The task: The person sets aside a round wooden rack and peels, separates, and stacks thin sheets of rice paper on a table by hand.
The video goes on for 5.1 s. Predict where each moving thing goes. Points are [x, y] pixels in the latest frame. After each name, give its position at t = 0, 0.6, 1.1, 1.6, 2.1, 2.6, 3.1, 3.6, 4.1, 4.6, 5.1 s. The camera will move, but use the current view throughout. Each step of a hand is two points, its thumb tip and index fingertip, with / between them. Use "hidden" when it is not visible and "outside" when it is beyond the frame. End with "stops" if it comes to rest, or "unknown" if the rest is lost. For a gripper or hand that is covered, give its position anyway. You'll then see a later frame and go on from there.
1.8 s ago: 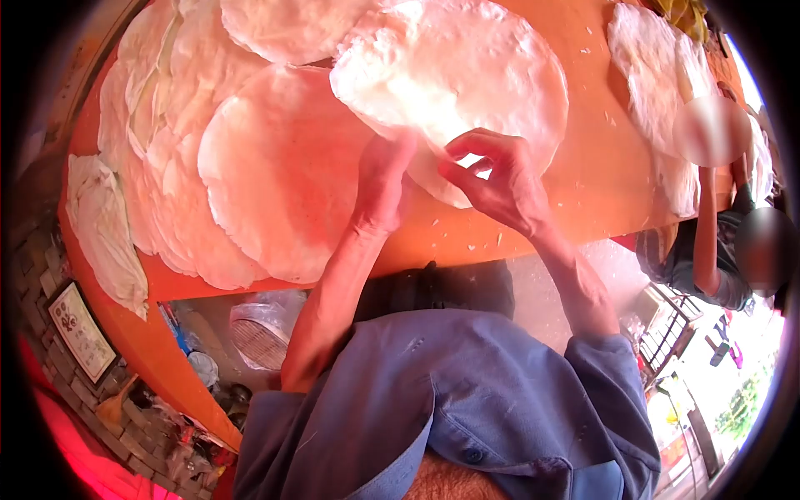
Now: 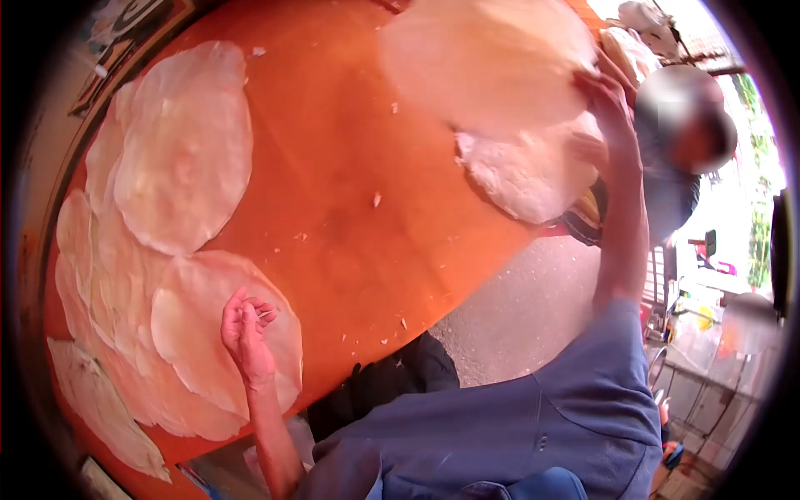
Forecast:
round rice paper sheet: [488, 60] [499, 224] hidden hidden hidden hidden hidden hidden hidden hidden hidden
round rice paper sheet: [225, 331] [232, 333] [258, 320] [243, 332] [246, 323] [242, 310] [502, 133] [553, 148] [553, 148] hidden hidden
round rice paper sheet: hidden hidden hidden hidden hidden [278, 345] [302, 300] [309, 273] [303, 304] [401, 199] [511, 105]
left hand: [246, 306]/[245, 288] [244, 402]/[240, 395] [249, 399]/[249, 386] [241, 390]/[245, 374] [265, 384]/[261, 381] [270, 387]/[259, 370] [263, 383]/[258, 368] [269, 330]/[270, 312] [253, 327]/[253, 309] [313, 221]/[353, 168] [221, 237]/[206, 231]
right hand: [579, 79]/[573, 78] [253, 296]/[256, 272] [291, 303]/[301, 272] [272, 393]/[266, 388] [274, 385]/[271, 385] [287, 348]/[292, 348] [602, 103]/[597, 101] [322, 387]/[307, 306] [449, 151]/[454, 128] [470, 154]/[450, 117] [582, 155]/[594, 149]

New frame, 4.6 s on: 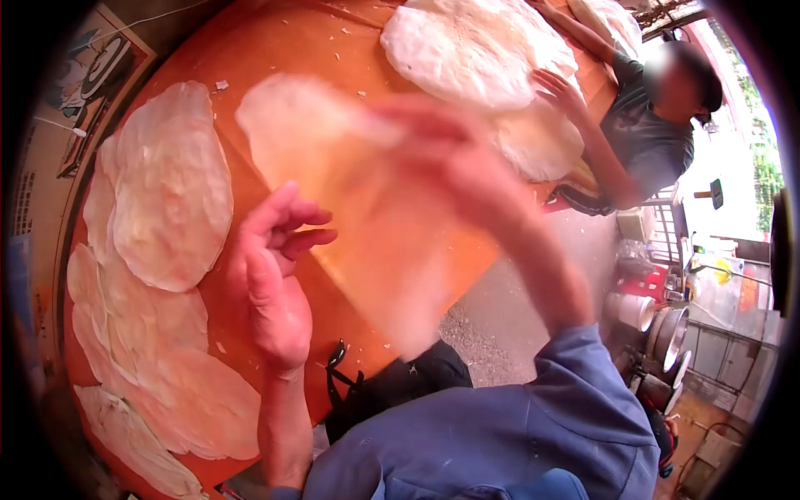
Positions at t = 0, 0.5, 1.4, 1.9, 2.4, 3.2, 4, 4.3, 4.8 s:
round rice paper sheet: [369, 206] [476, 87] [476, 87] [476, 87] hidden hidden hidden hidden hidden
round rice paper sheet: [172, 187] [172, 189] [196, 199] [260, 228] [285, 124] hidden hidden hidden hidden
round rice paper sheet: hidden hidden hidden hidden [227, 286] [311, 90] [427, 79] [427, 79] hidden
round rice paper sheet: hidden hidden hidden hidden hidden [149, 168] [154, 165] [149, 172] [203, 146]
left hand: [247, 257]/[289, 195] [215, 269]/[201, 265] [159, 288]/[158, 285] [250, 324]/[263, 317] [246, 317]/[250, 302] [263, 299]/[272, 283] [151, 210]/[154, 219] [156, 201]/[158, 207] [191, 295]/[175, 290]
right hand: [403, 154]/[382, 119] [564, 125]/[575, 116] [183, 205]/[195, 210] [270, 325]/[257, 300] [219, 239]/[221, 221] [418, 33]/[420, 22] [440, 122]/[439, 120] [269, 152]/[275, 159] [204, 100]/[208, 91]

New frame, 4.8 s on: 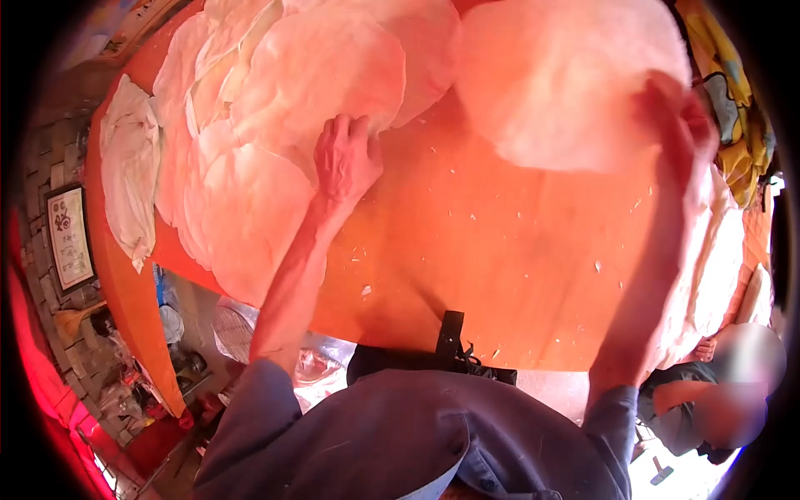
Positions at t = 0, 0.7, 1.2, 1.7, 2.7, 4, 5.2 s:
round rice paper sheet: [572, 81] [650, 207] [676, 299] hidden hidden hidden hidden
round rice paper sheet: [328, 75] [377, 162] [432, 148] [749, 257] hidden hidden hidden
round rice paper sheet: [256, 225] [256, 225] [256, 225] [256, 233] [671, 315] [719, 318] hidden
round rice paper sheet: hidden hidden hidden [370, 64] [370, 64] [370, 64] [358, 40]
left hand: [374, 140]/[364, 118] [437, 184]/[434, 178] [432, 278]/[433, 270] [309, 265]/[296, 230] [262, 219]/[263, 200] [569, 312]/[582, 284] [356, 108]/[349, 105]
right hand: [649, 91]/[649, 85] [671, 23]/outside [517, 196]/[523, 186] [699, 297]/[711, 288] [738, 337]/[740, 321] [758, 315]/[769, 298] [444, 31]/[444, 42]

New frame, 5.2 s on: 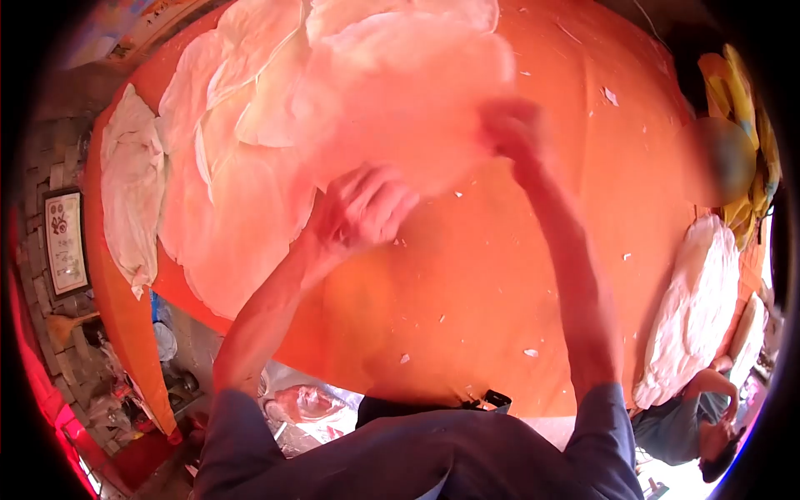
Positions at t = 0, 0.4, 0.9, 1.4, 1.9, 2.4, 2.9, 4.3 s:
round rice paper sheet: [406, 106] [569, 194] [682, 215] [695, 348] hidden hidden hidden hidden
round rice paper sheet: hidden [394, 30] [490, 123] [552, 251] [664, 401] hidden hidden hidden
round rice paper sheet: hidden hidden hidden [499, 340] [516, 270] [683, 323] [696, 388] hidden
round rice paper sheet: hidden hidden hidden hidden hidden [499, 261] [602, 327] [681, 331]
left hand: [403, 188]/[396, 185] [339, 42]/[339, 47] [417, 163]/[396, 139] [416, 311]/[446, 286] [457, 320]/[466, 293] [427, 302]/[435, 282] [527, 341]/[533, 308] [308, 252]/[292, 229]
right hand: [502, 112]/[495, 119] [637, 253]/[636, 253] [743, 230]/[734, 223] [664, 269]/[654, 253] [476, 342]/[501, 309] [707, 364]/[705, 352] [592, 399]/[623, 368] [562, 381]/[560, 380]

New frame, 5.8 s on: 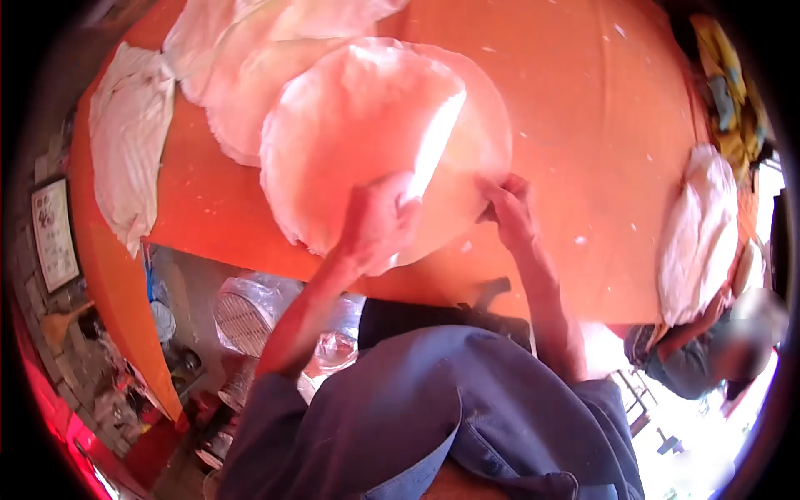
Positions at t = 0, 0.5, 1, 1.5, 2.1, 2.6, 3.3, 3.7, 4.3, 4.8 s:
round rice paper sheet: [475, 144] [474, 160] [469, 159] [675, 228] [730, 289] hidden hidden hidden hidden hidden
round rice paper sheet: [354, 144] [394, 162] [377, 163] [371, 138] [673, 264] [651, 222] [767, 284] [742, 232] [702, 226] [702, 226]
round rice paper sheet: hidden hidden hidden hidden hidden [715, 306] [712, 263] [712, 263] hidden hidden
left hand: [404, 202]/[406, 189] [445, 191]/[460, 157] [448, 199]/[439, 178] [220, 139]/[242, 100] [645, 309]/[647, 294] [630, 222]/[632, 181] unknown
right hand: [482, 175]/[476, 184] [497, 194]/[483, 182] [458, 185]/[447, 173] [722, 287]/[727, 266] [694, 281]/[670, 257] [729, 315]/[735, 299] [702, 267]/[706, 257] [703, 310]/[718, 301] [698, 219]/[709, 213] [526, 213]/[530, 197]

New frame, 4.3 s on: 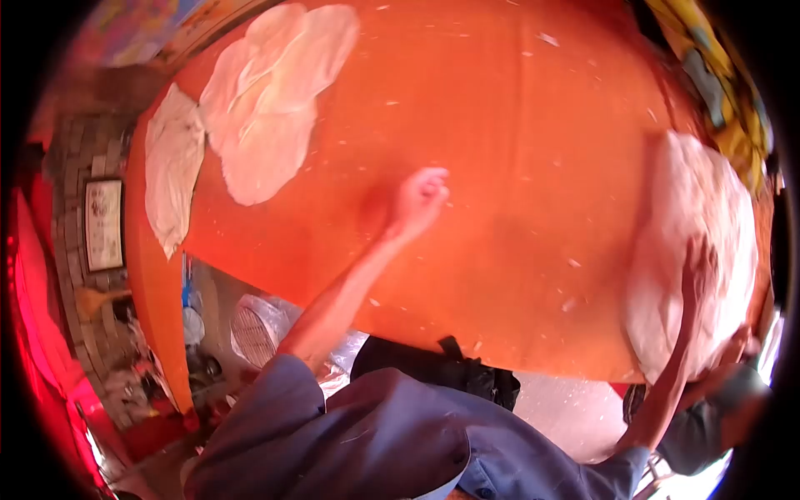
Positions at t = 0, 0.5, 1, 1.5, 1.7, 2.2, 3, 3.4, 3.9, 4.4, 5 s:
round rice paper sheet: hidden hidden hidden [383, 141] [375, 153] [722, 335] [699, 332] hidden hidden hidden hidden
round rice paper sheet: [306, 62] [283, 76] [279, 102] [317, 143] [330, 130] [391, 188] [728, 216] [690, 258] stops
round rice paper sheet: hidden hidden hidden [265, 131] [265, 131] [265, 131] [265, 131] [265, 131] [256, 135] [249, 136] [248, 132]
left hand: [442, 188]/[442, 173] [282, 114]/[280, 98] [277, 160]/[282, 153] [350, 202]/[341, 169] [328, 199]/[329, 177] [288, 158]/[296, 125] [722, 185]/[720, 178] [310, 160]/[298, 139] [270, 172]/[269, 172] [266, 162]/[260, 151] [269, 152]/[264, 137]
right hand: [687, 246]/[704, 236] [388, 243]/[396, 229] [380, 132]/[379, 144] [378, 154]/[363, 160] [367, 178]/[366, 166] unknown

